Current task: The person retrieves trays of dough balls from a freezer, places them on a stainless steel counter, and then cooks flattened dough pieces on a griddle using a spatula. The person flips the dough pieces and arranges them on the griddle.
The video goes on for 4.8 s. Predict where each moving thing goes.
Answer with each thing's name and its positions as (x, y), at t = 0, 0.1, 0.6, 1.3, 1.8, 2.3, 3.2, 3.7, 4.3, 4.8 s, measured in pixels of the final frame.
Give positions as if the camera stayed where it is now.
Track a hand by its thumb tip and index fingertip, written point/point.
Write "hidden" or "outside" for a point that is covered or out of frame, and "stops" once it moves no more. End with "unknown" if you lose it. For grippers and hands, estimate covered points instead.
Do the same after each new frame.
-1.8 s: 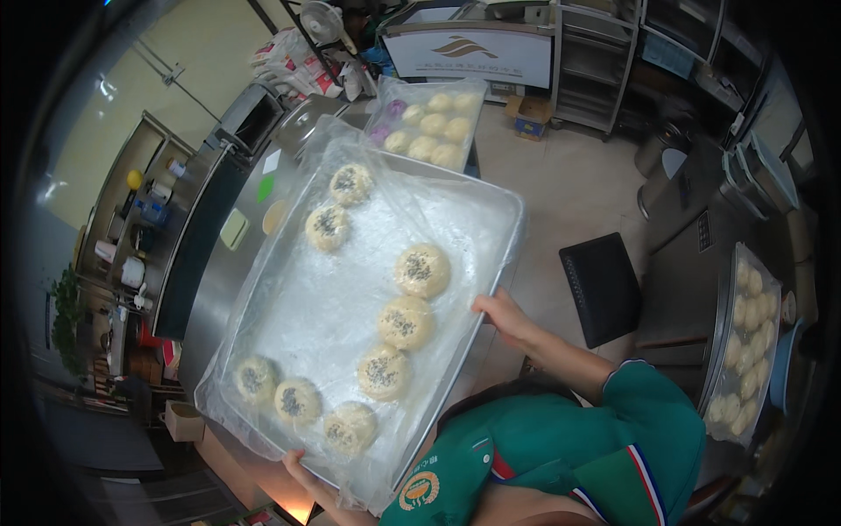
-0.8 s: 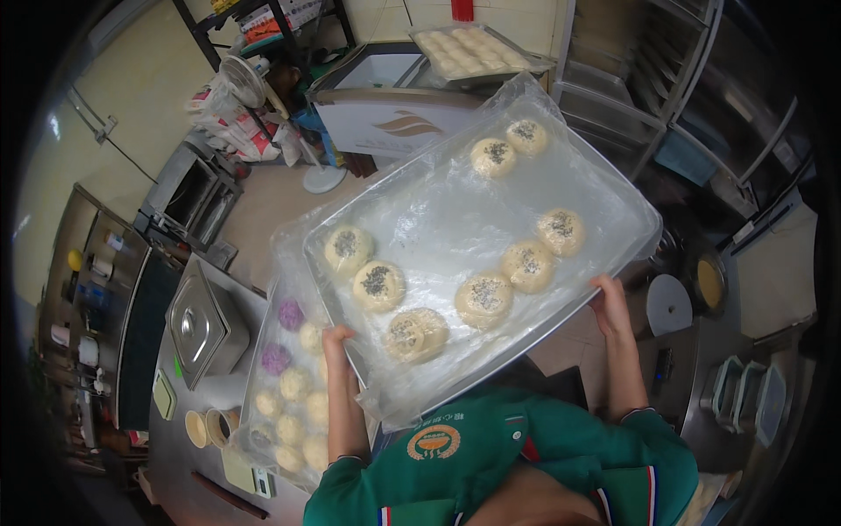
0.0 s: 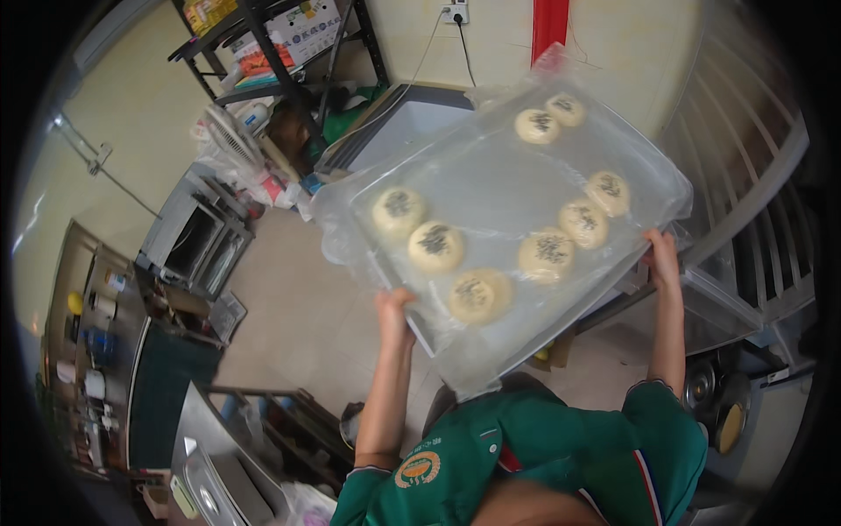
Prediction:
tray of sesame-topped dough buns: (510, 217) (527, 243) (550, 221) (571, 217) stops
tray of large plain dough balls: hidden hidden (397, 165) (453, 204) (455, 224) (422, 136) (327, 75) (311, 118) hidden hidden
left hand: (406, 301)/(404, 296) (427, 289)/(430, 277) (440, 207)/(453, 221) (413, 197)/(411, 197) (413, 213)/(415, 213) (396, 133)/(408, 129) (238, 67)/(249, 66) (296, 52)/(323, 55) outside/(471, 523) unknown
right hand: (643, 227)/(637, 223) (676, 277)/(673, 272) (686, 317)/(698, 326) (390, 180)/(396, 174) (396, 212)/(403, 215) (426, 223)/(417, 208) (367, 93)/(380, 89) (230, 284)/(269, 289) outside unknown

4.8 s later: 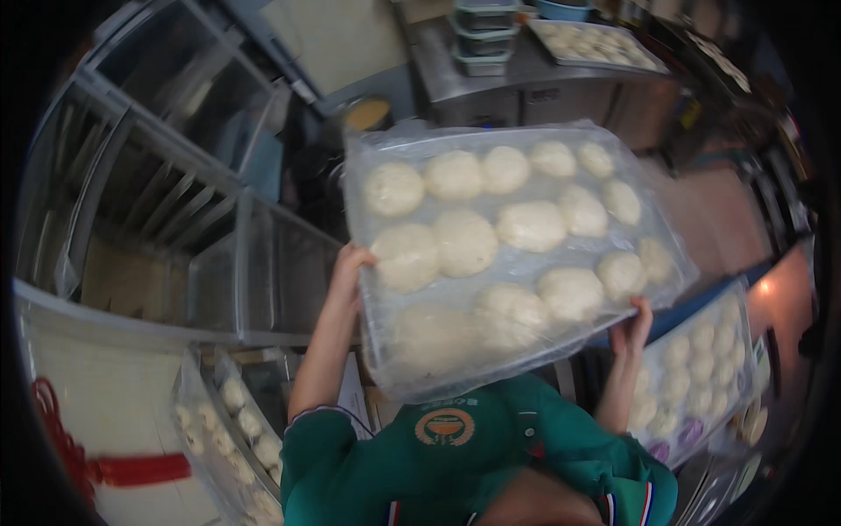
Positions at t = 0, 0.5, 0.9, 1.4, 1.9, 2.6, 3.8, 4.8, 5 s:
tray of sesame-topped dough buns: (221, 447) (221, 447) (221, 447) (221, 447) (221, 447) (221, 447) outside outside outside
tray of large plain dough balls: (506, 250) (398, 112) (303, 233) (249, 268) (227, 281) (203, 304) hidden hidden hidden
left hand: (373, 258)/(382, 240) (307, 219)/(305, 188) (282, 294)/(289, 281) (285, 281)/(299, 262) (271, 288)/(285, 265) (367, 519)/(375, 504) outside outside outside
right hand: (636, 297)/(627, 283) (620, 125)/(607, 118) (499, 165)/(491, 160) (472, 183)/(471, 166) (415, 205)/(411, 183) (338, 371)/(330, 371) (227, 495)/(223, 485) outside outside

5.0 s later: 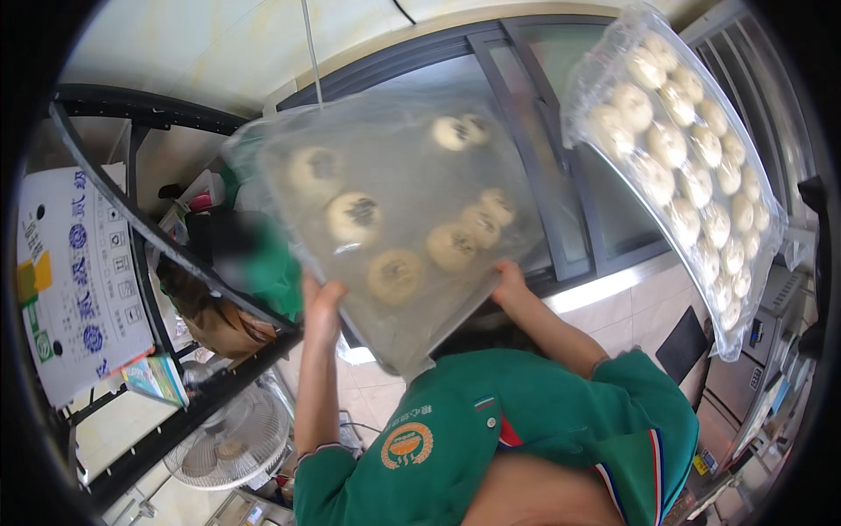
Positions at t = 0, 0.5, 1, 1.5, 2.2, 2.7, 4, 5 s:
tray of sesame-topped dough buns: (401, 217) (486, 181) (467, 174) (467, 174) hidden hidden hidden hidden
tray of two dozen small dough buns: (683, 171) (683, 171) (683, 171) (683, 173) (667, 189) (338, 278) (479, 197) (498, 183)
sliding glass freezer lid: (578, 151) (578, 151) (578, 151) (578, 151) (578, 151) (578, 151) (578, 151) (474, 190)
left hand: (339, 286)/(322, 252) (428, 187)/(429, 183) (471, 135)/(475, 128) (607, 45)/(607, 59) (533, 92)/(536, 82) (260, 478)/(220, 452) (433, 224)/(414, 214) (409, 193)/(401, 192)
right hand: (493, 262)/(486, 256) (537, 237)/(537, 234) (477, 226)/(475, 221) (707, 310)/(700, 286) (703, 317)/(701, 297) (595, 225)/(563, 208) (528, 239)/(527, 243) (571, 329)/(572, 318)

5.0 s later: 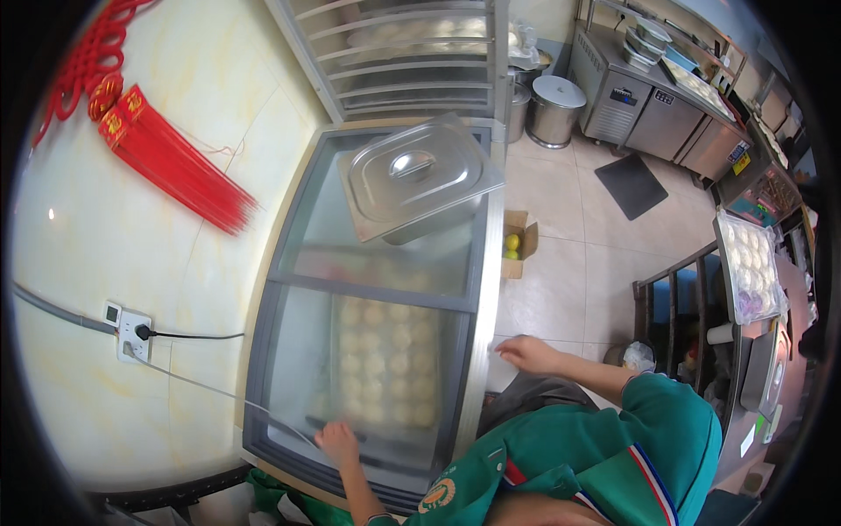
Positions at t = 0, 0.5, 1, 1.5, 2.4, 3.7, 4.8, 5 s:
sliding glass freezer lid: (361, 381) (391, 339) (391, 339) hidden hidden hidden hidden hidden
stack of green-lidded containers: (645, 42) (645, 42) (645, 42) (645, 42) (645, 42) (619, 27) (626, 20) (626, 20)
left hand: (343, 422)/(340, 426) (368, 400)/(347, 394) (550, 256)/(542, 246) (574, 150)/(567, 145) (622, 31)/(615, 39) (588, 26)/(589, 32) (718, 110)/(722, 104) (719, 113)/(724, 108)
right hand: (505, 356)/(500, 350) (606, 307)/(601, 301) (653, 257)/(649, 248) (660, 163)/(658, 160) (681, 50)/(676, 55) (643, 32)/(633, 40) (727, 133)/(727, 134) (738, 139)/(737, 140)

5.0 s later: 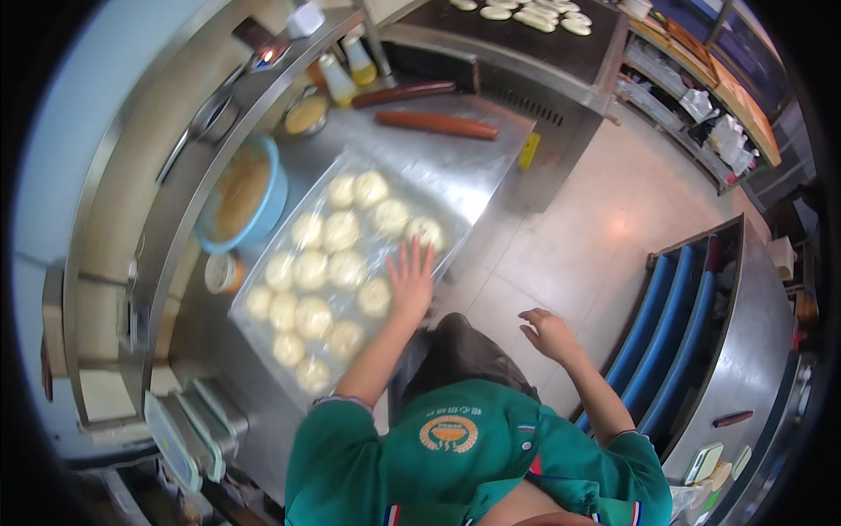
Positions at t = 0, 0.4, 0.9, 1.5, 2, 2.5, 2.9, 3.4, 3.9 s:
tray of filled dough buns: (339, 270) (334, 255) (325, 245) stops
metal slotted tongs: hidden hidden hidden (690, 34) (690, 34) (690, 34) (690, 34) (686, 22) (628, 29)
left hand: (431, 276)/(428, 245) (423, 264)/(410, 232) (491, 139)/(456, 116) (669, 95)/(671, 107) (634, 115)/(626, 110) (623, 107)/(618, 113) (667, 133)/(662, 140) (679, 166)/(676, 175) (656, 175)/(651, 186)
right hand: (523, 328)/(522, 318) (489, 210)/(484, 197) (520, 144)/(511, 140) (689, 122)/(689, 107) (703, 171)/(702, 169) (702, 64)/(703, 61) (693, 49)/(694, 48) (680, 20)/(678, 24) (632, 36)/(626, 38)

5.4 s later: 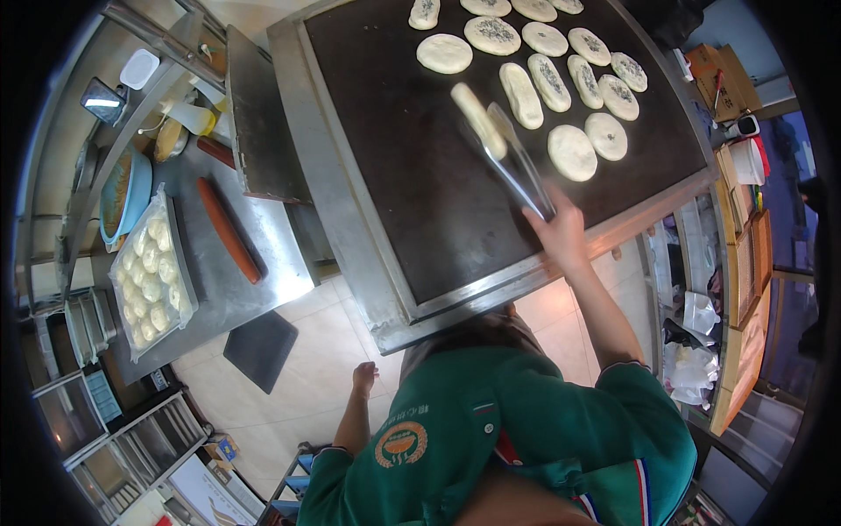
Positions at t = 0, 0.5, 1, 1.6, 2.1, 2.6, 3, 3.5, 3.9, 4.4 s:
metal slotted tongs: (518, 164) (542, 134) (584, 169) (614, 149) (577, 111) (652, 156) (636, 152) (594, 117) (583, 120) (479, 34)
long plain oblong flatbread: (478, 120) (461, 131) (461, 131) (459, 115) stops
plain oblong flatbread: (520, 95) (521, 82) (493, 96) stops
sesame oblong flatbread: (549, 82) (549, 82) (549, 82) (549, 82) (544, 75) (531, 84) stops
left hand: (373, 362)/(375, 363) (363, 358)/(364, 358) (440, 218)/(430, 174) (491, 147)/(476, 109) (452, 149)/(435, 118) (599, 101)/(597, 80) (577, 85)/(573, 58) (487, 93)/(481, 65) (292, 255)/(271, 241) (341, 414)/(335, 417)
right hand: (530, 208)/(545, 181) (545, 156)/(546, 154) (604, 182)/(589, 190) (626, 151)/(613, 163) (597, 149)/(602, 135) (663, 177)/(651, 184) (647, 168)/(633, 175) (595, 124)/(589, 132) (589, 143)/(590, 134) (477, 32)/(477, 46)

